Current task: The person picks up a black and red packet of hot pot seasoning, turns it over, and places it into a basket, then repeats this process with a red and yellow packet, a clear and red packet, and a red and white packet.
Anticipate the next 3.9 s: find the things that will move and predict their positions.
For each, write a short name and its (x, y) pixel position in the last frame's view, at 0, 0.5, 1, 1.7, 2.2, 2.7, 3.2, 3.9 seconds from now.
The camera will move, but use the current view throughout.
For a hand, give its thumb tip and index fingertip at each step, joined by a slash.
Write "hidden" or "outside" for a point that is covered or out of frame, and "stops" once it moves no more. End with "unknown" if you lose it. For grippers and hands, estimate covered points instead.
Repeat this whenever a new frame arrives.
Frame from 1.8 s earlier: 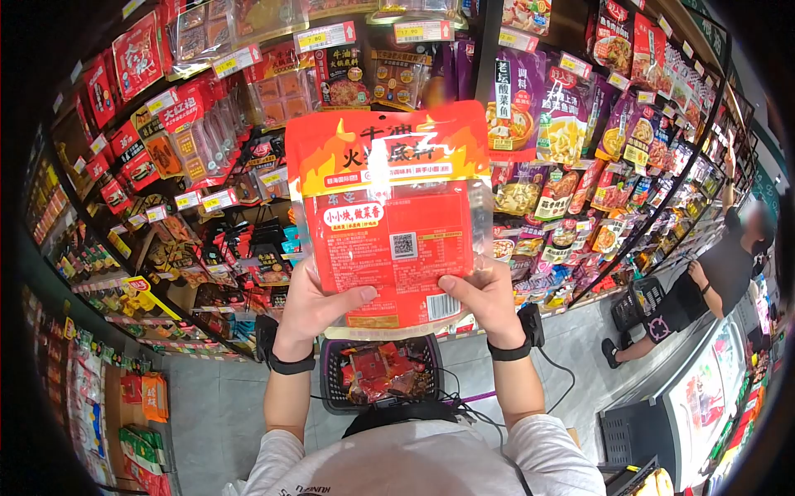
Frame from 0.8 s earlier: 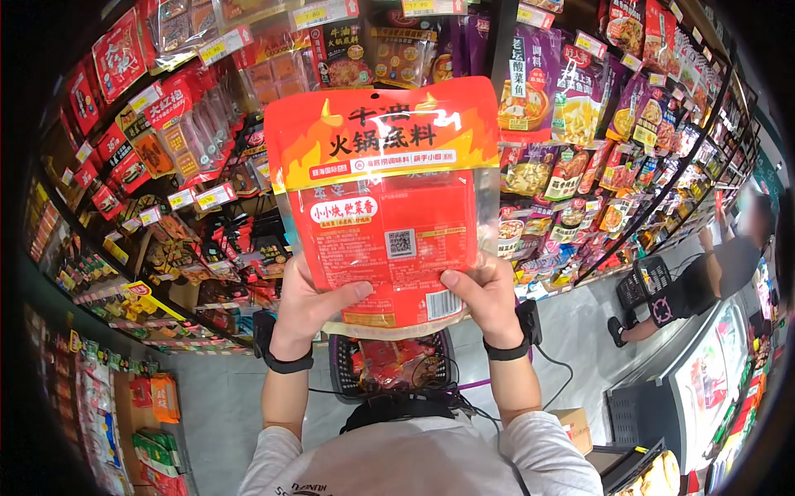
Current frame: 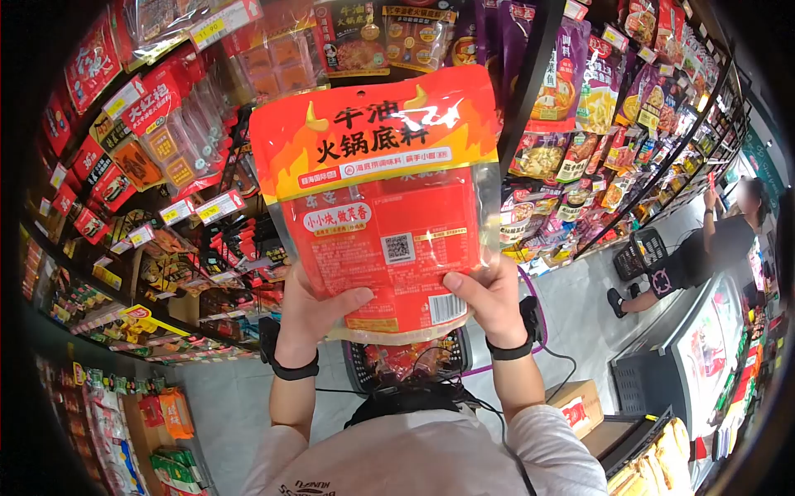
red and yellow hot pot seasoning packet: (383, 207) (352, 205) (352, 193) (360, 192) (366, 201) (385, 313) (391, 341) (377, 354)
left hand: (368, 295)/(352, 243) (340, 286)/(318, 229) (340, 272)/(320, 216) (347, 269)/(336, 218) (361, 279)/(352, 237) (368, 319)/(369, 310) (358, 388)/(357, 390) (368, 367)/(369, 367)
right hand: (447, 281)/(440, 255) (415, 268)/(406, 240) (417, 253)/(407, 223) (425, 251)/(415, 221) (437, 260)/(427, 235) (411, 307)/(407, 294) (404, 337)/(403, 330) (318, 60)/(310, 58)

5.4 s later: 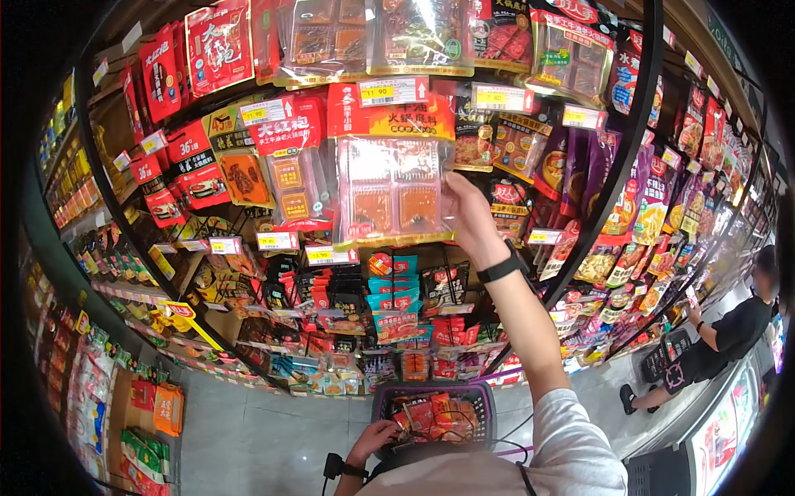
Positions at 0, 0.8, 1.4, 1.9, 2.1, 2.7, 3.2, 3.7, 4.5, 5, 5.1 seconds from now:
red and yellow hot pot seasoning packet: (394, 167) (399, 296) (474, 318) (481, 328) (459, 341) (465, 315) (509, 292) (512, 293) (485, 276) (489, 281) (488, 285)
left hand: (393, 426)/(398, 426) (394, 426)/(401, 426) (436, 380)/(433, 350) (471, 365)/(475, 351) (436, 356)/(456, 335) (446, 359)/(445, 333) (486, 368)/(485, 342) (491, 369)/(490, 345) (473, 357)/(465, 329) (476, 360)/(469, 333) (479, 363)/(472, 338)
right hand: (451, 176)/(440, 174) (480, 296)/(469, 292) (536, 351)/(531, 340) (479, 387)/(500, 355) (492, 384)/(480, 372) (518, 367)/(533, 330) (547, 354)/(540, 345) (552, 354)/(543, 345) (533, 356)/(533, 327) (529, 359)/(528, 336) (526, 363)/(526, 342)

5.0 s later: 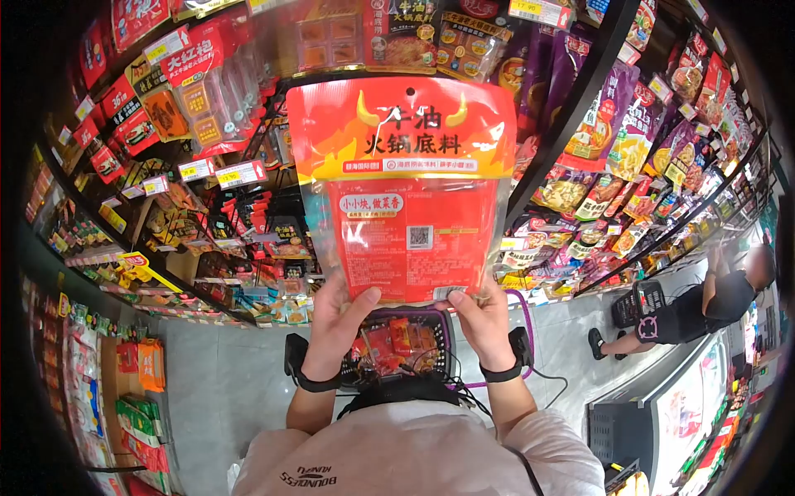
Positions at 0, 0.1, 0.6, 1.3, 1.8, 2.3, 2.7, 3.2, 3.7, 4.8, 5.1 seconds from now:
red and yellow hot pot seasoning packet: (402, 193) (401, 200) (404, 241) (385, 281) (393, 314) (391, 332) (399, 344) (396, 345) (389, 348) stops
black shopping basket with purple handle: (395, 347) (395, 347) (395, 347) (395, 347) (395, 347) (395, 347) (395, 347) (419, 336) (441, 332) (437, 313) (443, 307)
left hand: (376, 292)/(370, 258) (382, 296)/(375, 264) (407, 323)/(403, 292) (392, 337)/(389, 320) (383, 363)/(387, 349) (379, 344)/(381, 330) (381, 343)/(381, 338) (386, 350)/(383, 346) (389, 364)/(393, 366) (379, 394)/(382, 397) (385, 396)/(388, 399)
right hand: (452, 295)/(452, 266) (450, 300)/(452, 273) (452, 321)/(454, 306) (434, 338)/(433, 318) (422, 336)/(417, 321) (428, 342)/(425, 329) (432, 343)/(431, 337) (534, 337)/(551, 335) (521, 348)/(531, 343) (520, 346)/(530, 345) (521, 339)/(524, 345)

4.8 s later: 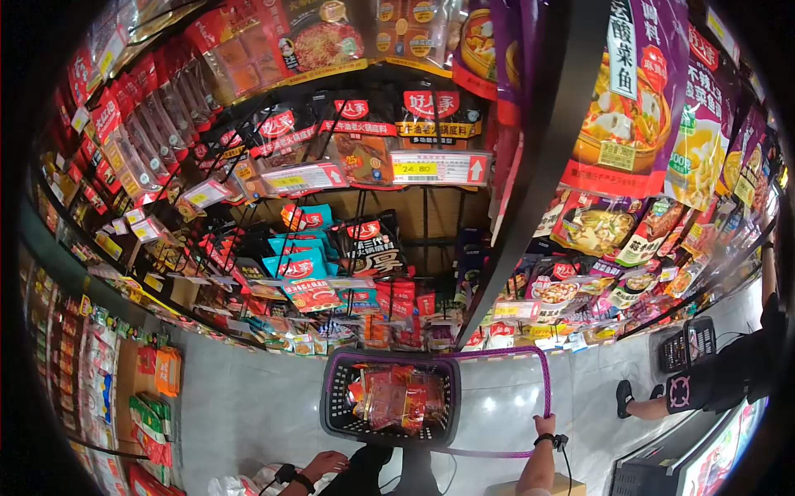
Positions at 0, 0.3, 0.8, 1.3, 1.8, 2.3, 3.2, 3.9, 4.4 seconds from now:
clear and red Dahongpao seasoning packet: (122, 151) (122, 151) (122, 151) (122, 151) (122, 151) (122, 151) (122, 151) (116, 158) (76, 219)
black shopping basket with purple handle: (390, 398) (369, 407) (313, 425) (180, 411) (122, 378) stops
left hand: (341, 456)/(346, 459) (349, 459)/(354, 462) (339, 456)/(344, 459) (277, 438)/(284, 441) (220, 414)/(228, 416) (218, 411)/(227, 414) (182, 365)/(190, 369) (82, 272)/(86, 271) (69, 269)/(75, 246)
right hand: (534, 416)/(547, 415) (531, 414)/(534, 421) (497, 420)/(502, 424) (418, 427)/(438, 419) (327, 419)/(338, 413) (292, 393)/(298, 393) (103, 177)/(113, 161) (108, 146)/(116, 144) (74, 215)/(80, 210)

